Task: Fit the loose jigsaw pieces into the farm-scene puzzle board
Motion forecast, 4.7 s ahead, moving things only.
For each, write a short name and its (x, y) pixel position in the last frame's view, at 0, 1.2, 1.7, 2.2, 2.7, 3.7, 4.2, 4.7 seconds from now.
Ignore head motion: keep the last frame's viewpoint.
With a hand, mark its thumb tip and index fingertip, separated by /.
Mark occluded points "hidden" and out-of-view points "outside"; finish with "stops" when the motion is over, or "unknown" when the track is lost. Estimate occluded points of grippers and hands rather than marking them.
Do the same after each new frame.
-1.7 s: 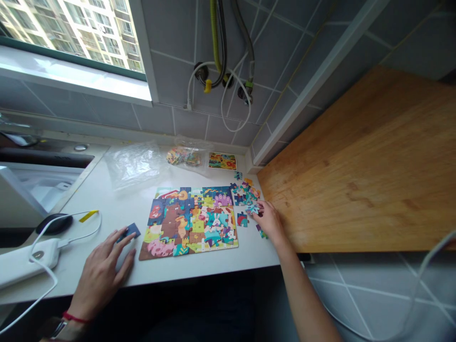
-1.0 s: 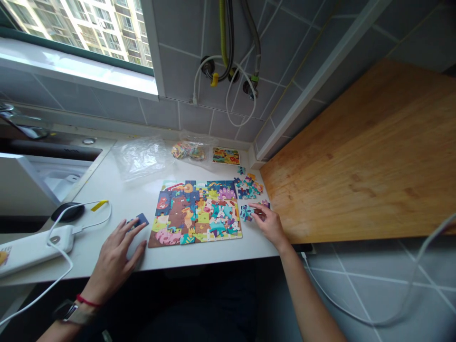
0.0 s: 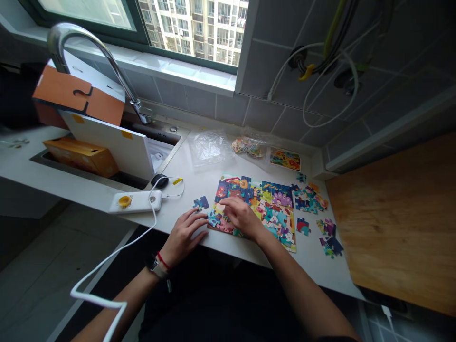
teal leaf-pattern edge jigsaw piece: (214, 219) (228, 226) (227, 225) (228, 225) (228, 225) (222, 223) stops
left hand: (205, 230)/(209, 222) (220, 231)/(225, 229) (216, 231)/(225, 229) (218, 232)/(226, 230) (219, 234)/(228, 230) (219, 230)/(222, 218) (216, 229)/(223, 217) unknown
right hand: (225, 210)/(217, 206) (243, 238)/(237, 228) (241, 239)/(235, 229) (243, 239)/(235, 228) (246, 238)/(235, 227) (257, 239)/(251, 232) (307, 248)/(302, 238) (303, 247)/(296, 241)

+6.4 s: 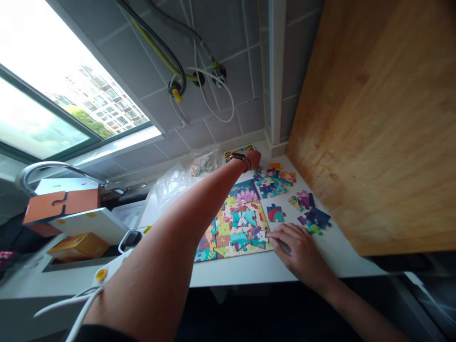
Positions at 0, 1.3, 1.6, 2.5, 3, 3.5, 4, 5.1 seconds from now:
left hand: (265, 163)/(264, 158) (185, 252)/(187, 244) (184, 254)/(188, 247) (180, 262)/(183, 250) (174, 265)/(178, 261) (173, 265)/(177, 262) (174, 265)/(178, 262) (167, 261)/(172, 249)
right hand: (274, 237)/(267, 239) (271, 240)/(266, 238) (270, 242)/(266, 239) (258, 251)/(249, 247) (210, 260)/(200, 252) (210, 258)/(198, 254) (210, 258)/(201, 254) (266, 231)/(255, 226)

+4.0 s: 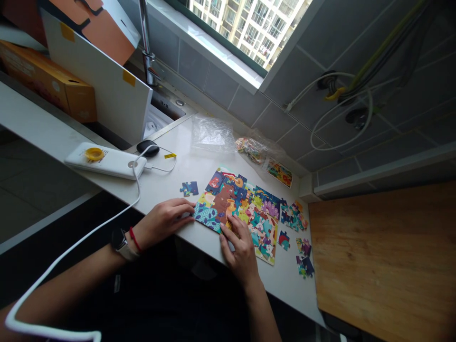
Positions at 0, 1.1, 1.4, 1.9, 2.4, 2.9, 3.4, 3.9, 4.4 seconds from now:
multicolored jigsaw piece with red markings: hidden hidden hidden hidden (290, 218) (304, 221) (260, 199) (251, 196) (251, 195)
left hand: (195, 217)/(195, 216) (188, 208)/(187, 196) (201, 204)/(199, 195) (201, 190)/(201, 180) (202, 189)/(201, 180) (200, 190)/(204, 182) (244, 191)/(245, 191) (238, 192)/(245, 198) (234, 194)/(243, 202)
right hand: (225, 236)/(218, 226) (292, 256)/(287, 246) (292, 266)/(294, 253) (300, 246)/(300, 235) (285, 221)/(289, 210) (299, 218)/(300, 211) (261, 200)/(257, 198) (253, 202)/(249, 199) (257, 203)/(254, 197)

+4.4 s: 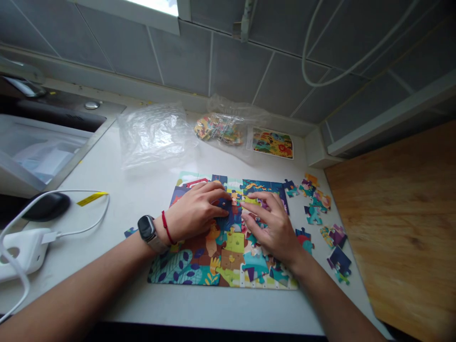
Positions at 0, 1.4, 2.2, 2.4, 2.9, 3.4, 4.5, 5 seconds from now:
teal grass-pattern jigsaw piece: hidden (253, 228) (230, 249) stops
turquoise jigsaw piece with white rabbit: hidden (254, 267) (254, 267) (254, 267) (254, 267) (253, 264) (247, 265) (246, 262)
left hand: (212, 211)/(227, 217) (218, 203)/(232, 208) (225, 212)/(235, 208) (228, 228)/(238, 206) (227, 233)/(241, 204) (231, 245)/(243, 202) (237, 236)/(242, 200) (236, 233)/(242, 208)
right hand: (247, 213)/(240, 205) (256, 232)/(255, 217) (238, 237)/(233, 231) (235, 238)/(232, 236) (243, 231)/(242, 231) (245, 259)/(254, 254) (254, 242)/(254, 229) (255, 265)/(259, 251)

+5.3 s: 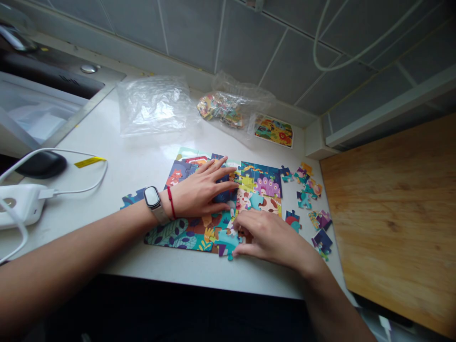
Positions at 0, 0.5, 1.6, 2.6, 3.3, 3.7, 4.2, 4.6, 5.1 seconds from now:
turquoise jigsaw piece with white rabbit: (229, 241) (226, 238) (250, 204) (236, 220) stops
purple and teal jigsaw piece with white animal: (270, 243) (270, 243) (270, 243) hidden (270, 244) (258, 244) (242, 244) stops
left hand: (231, 208)/(238, 188) (230, 208)/(238, 185) (230, 207)/(237, 185) (231, 207)/(239, 185) (231, 207)/(239, 192) (228, 213)/(241, 195) (227, 217)/(242, 201) stops
right hand: (232, 255)/(241, 238) (229, 248)/(239, 235) (252, 213)/(255, 197) (241, 231)/(237, 219) (272, 255)/(271, 234) (260, 253)/(256, 231) (245, 255)/(240, 234) (242, 254)/(237, 233) (242, 256)/(243, 233)

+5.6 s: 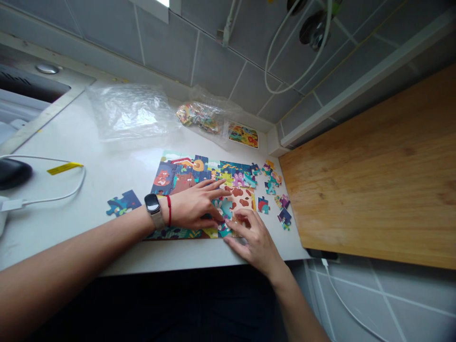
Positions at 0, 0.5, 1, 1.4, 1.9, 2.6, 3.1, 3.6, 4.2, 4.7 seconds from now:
purple patterned jigsaw piece: hidden hidden hidden (287, 207) (287, 207) (293, 213) (281, 168) (269, 164) (277, 166) hidden
left hand: (218, 225)/(224, 223) (218, 199)/(224, 199) (208, 180)/(219, 185) (208, 179)/(217, 183) (208, 179)/(216, 182) (211, 181)/(216, 186) (212, 180)/(216, 186) (212, 184)/(217, 188) (204, 171)/(216, 168) (135, 110)/(134, 98)
right hand: (227, 237)/(224, 224) (263, 213)/(260, 206) (268, 217)/(266, 207) (280, 210)/(278, 202) (284, 226)/(281, 207) (282, 217)/(286, 212) (271, 176)/(273, 169) (267, 178)/(261, 165) (274, 174)/(272, 169) (271, 195)/(270, 185)

